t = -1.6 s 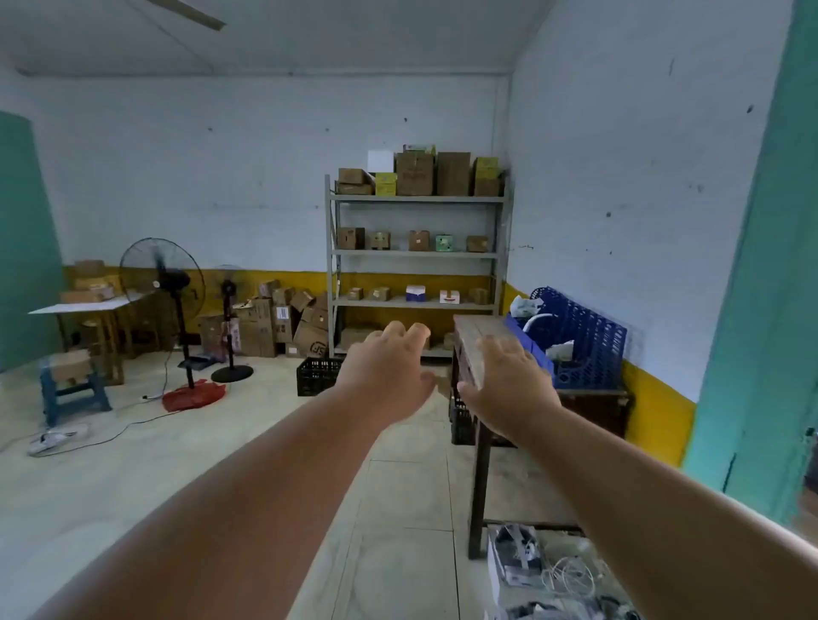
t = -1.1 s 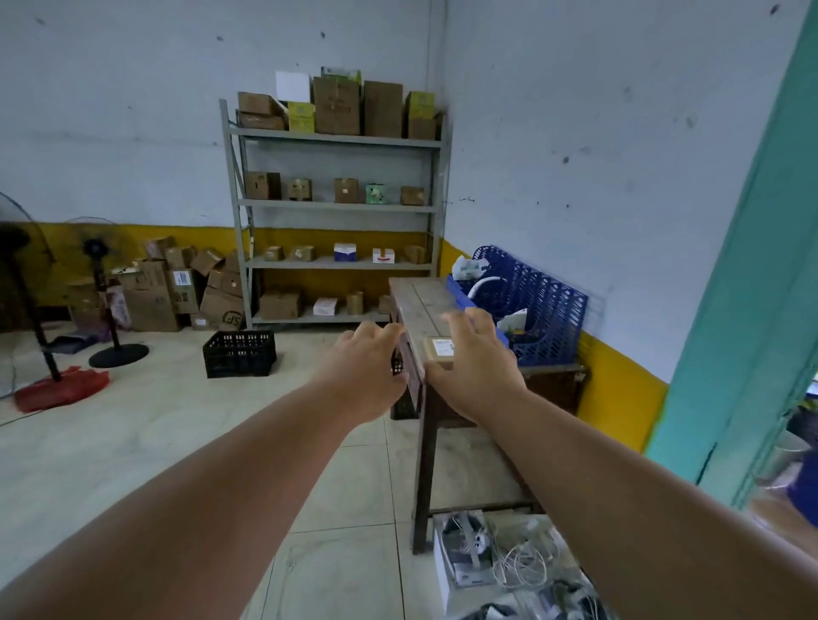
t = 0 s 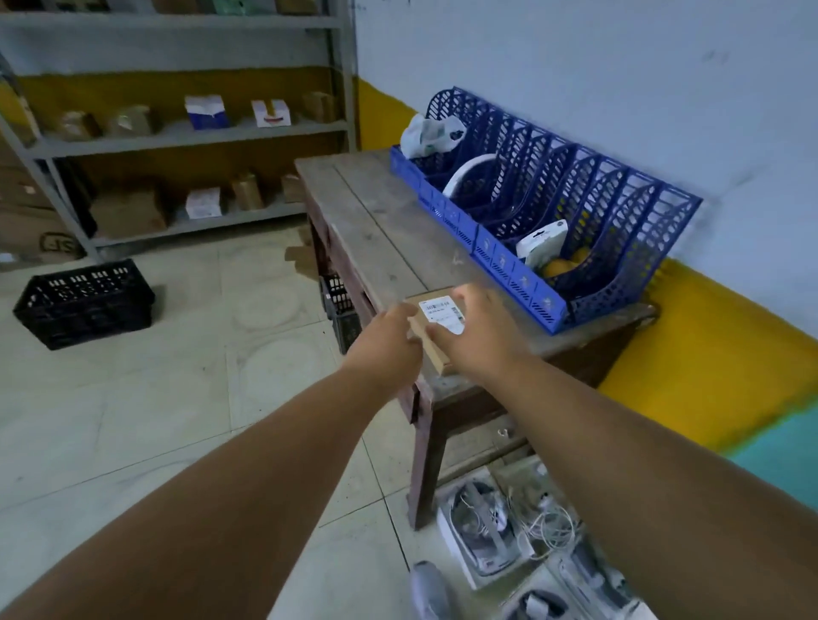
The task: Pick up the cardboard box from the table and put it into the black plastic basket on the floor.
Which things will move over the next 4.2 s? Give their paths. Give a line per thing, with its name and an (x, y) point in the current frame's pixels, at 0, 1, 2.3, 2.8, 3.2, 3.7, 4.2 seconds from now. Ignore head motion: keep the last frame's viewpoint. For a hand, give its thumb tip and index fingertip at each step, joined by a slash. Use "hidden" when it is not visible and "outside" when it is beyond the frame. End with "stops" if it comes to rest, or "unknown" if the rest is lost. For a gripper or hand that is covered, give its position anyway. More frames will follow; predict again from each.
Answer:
flat cardboard box with shipping label and one red sticker: (442, 325) (420, 314) outside outside outside outside outside
left hand: (412, 336)/(414, 306) (408, 313)/(392, 312) outside outside outside outside outside
right hand: (425, 324)/(453, 293) (427, 299)/(435, 301) outside outside outside outside outside

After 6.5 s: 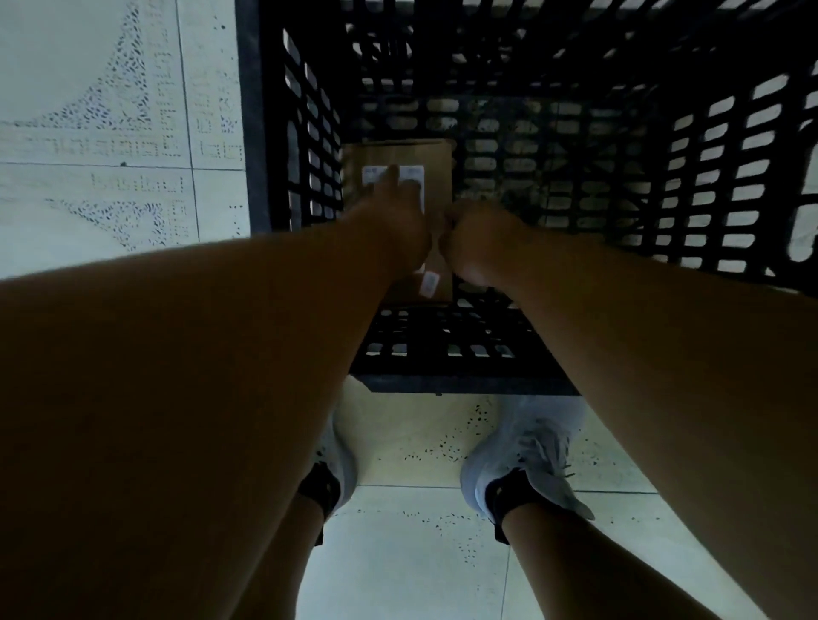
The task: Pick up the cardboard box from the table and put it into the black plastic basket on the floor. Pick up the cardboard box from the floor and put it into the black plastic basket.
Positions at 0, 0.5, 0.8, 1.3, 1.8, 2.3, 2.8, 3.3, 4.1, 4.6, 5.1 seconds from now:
flat cardboard box with shipping label and one red sticker: (400, 217) (401, 232) (419, 275) stops
right hand: (443, 239)/(447, 229) (426, 265)/(424, 231) (478, 196)/(478, 161) unknown

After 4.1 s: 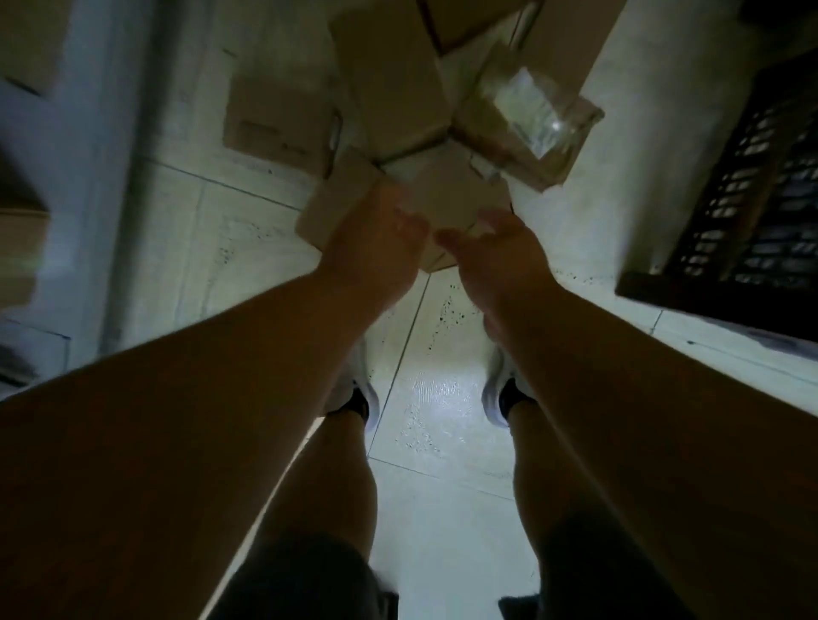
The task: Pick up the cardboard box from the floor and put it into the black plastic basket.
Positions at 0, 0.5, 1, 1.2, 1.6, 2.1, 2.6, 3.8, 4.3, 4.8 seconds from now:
flat cardboard box with red stickers at both label ends: (447, 198) (453, 212) (450, 189) (489, 18) hidden hidden hidden outside outside outside
left hand: (417, 210)/(409, 203) (418, 221)/(407, 201) (453, 205)/(427, 184) (502, 26)/(451, 9) unknown
right hand: (430, 224)/(471, 210) (433, 235)/(457, 241) (463, 156)/(472, 194) outside/(514, 10) unknown

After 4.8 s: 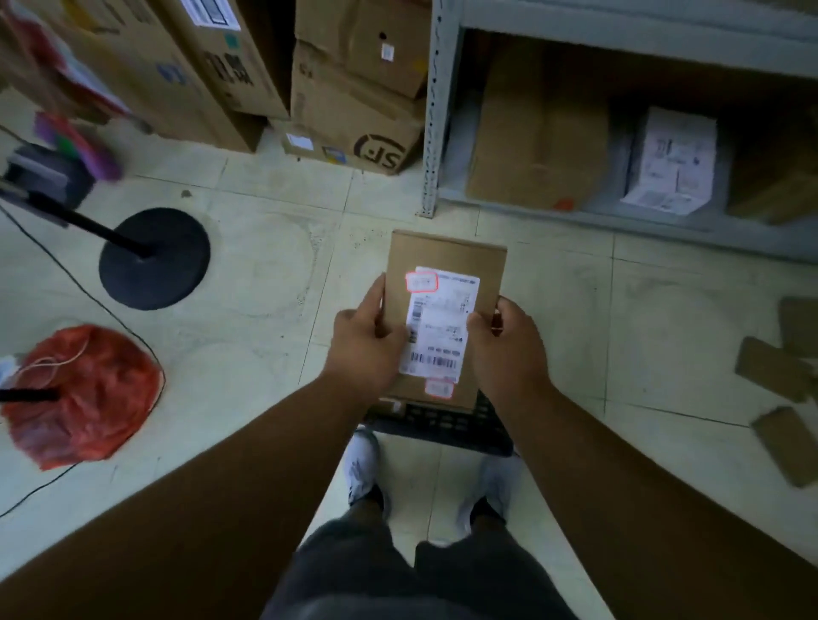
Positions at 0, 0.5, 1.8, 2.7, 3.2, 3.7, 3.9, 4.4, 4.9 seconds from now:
flat cardboard box with red stickers at both label ends: (441, 320) (413, 351) (408, 389) stops
left hand: (398, 321)/(389, 268) (406, 361)/(394, 341) (388, 376)/(385, 358) outside unknown
right hand: (478, 310)/(472, 315) (423, 354)/(426, 353) (406, 363)/(412, 357) outside unknown

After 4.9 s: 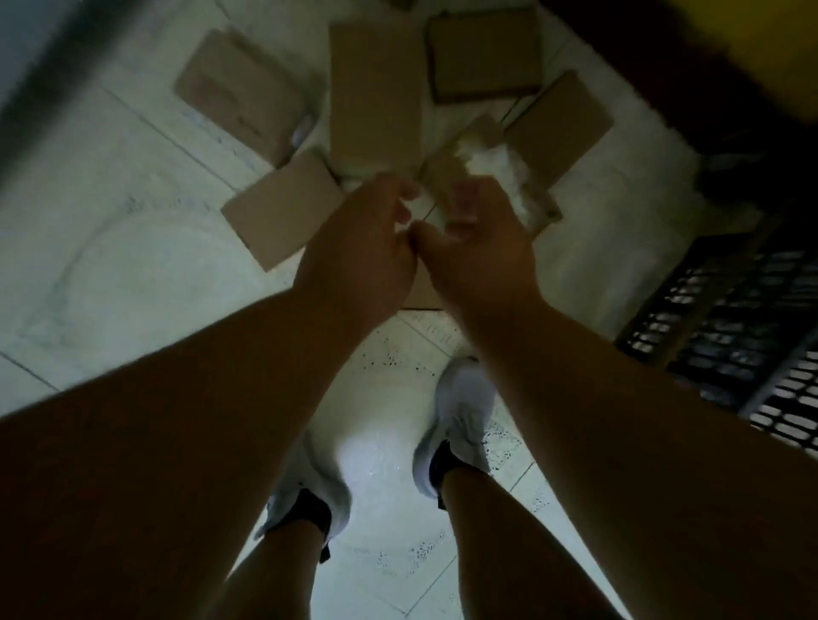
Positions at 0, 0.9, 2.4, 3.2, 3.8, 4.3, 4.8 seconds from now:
flat cardboard box with two red stickers near the top: (419, 288) (376, 215) hidden hidden hidden hidden hidden
left hand: (412, 235)/(415, 197) (331, 220)/(300, 185) unknown
right hand: (409, 228)/(441, 188) (365, 251)/(408, 228) unknown

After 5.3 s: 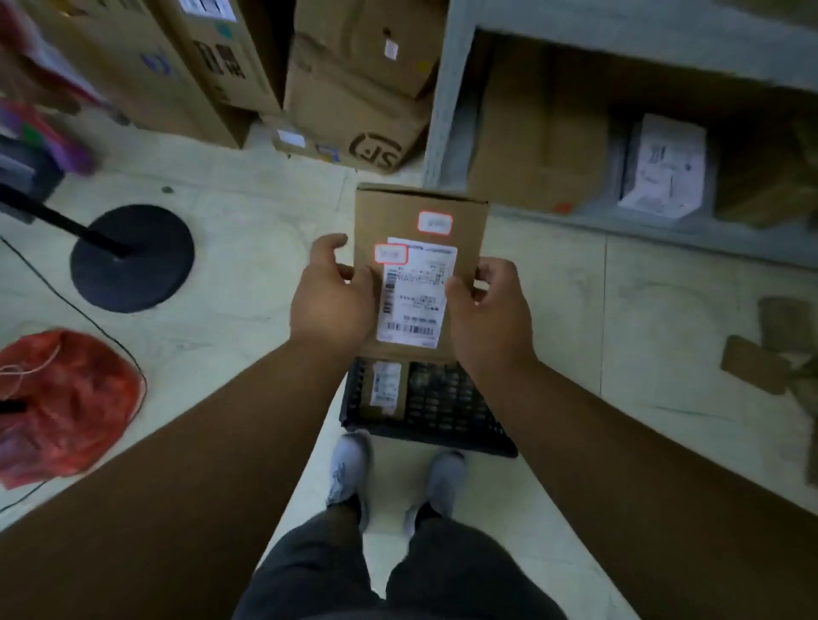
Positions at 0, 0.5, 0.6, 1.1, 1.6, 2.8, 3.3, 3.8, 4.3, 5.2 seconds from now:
flat cardboard box with two red stickers near the top: (417, 275) (397, 373) (397, 380) (389, 391) (392, 391) hidden hidden hidden hidden hidden
left hand: (360, 258)/(342, 229) (385, 384)/(393, 374) (383, 390)/(390, 382) (394, 405)/(379, 387) (393, 375)/(400, 364) unknown
right hand: (456, 273)/(469, 260) (420, 368)/(418, 373) (416, 378)/(412, 384) (398, 395)/(402, 395) (416, 377)/(417, 375) unknown

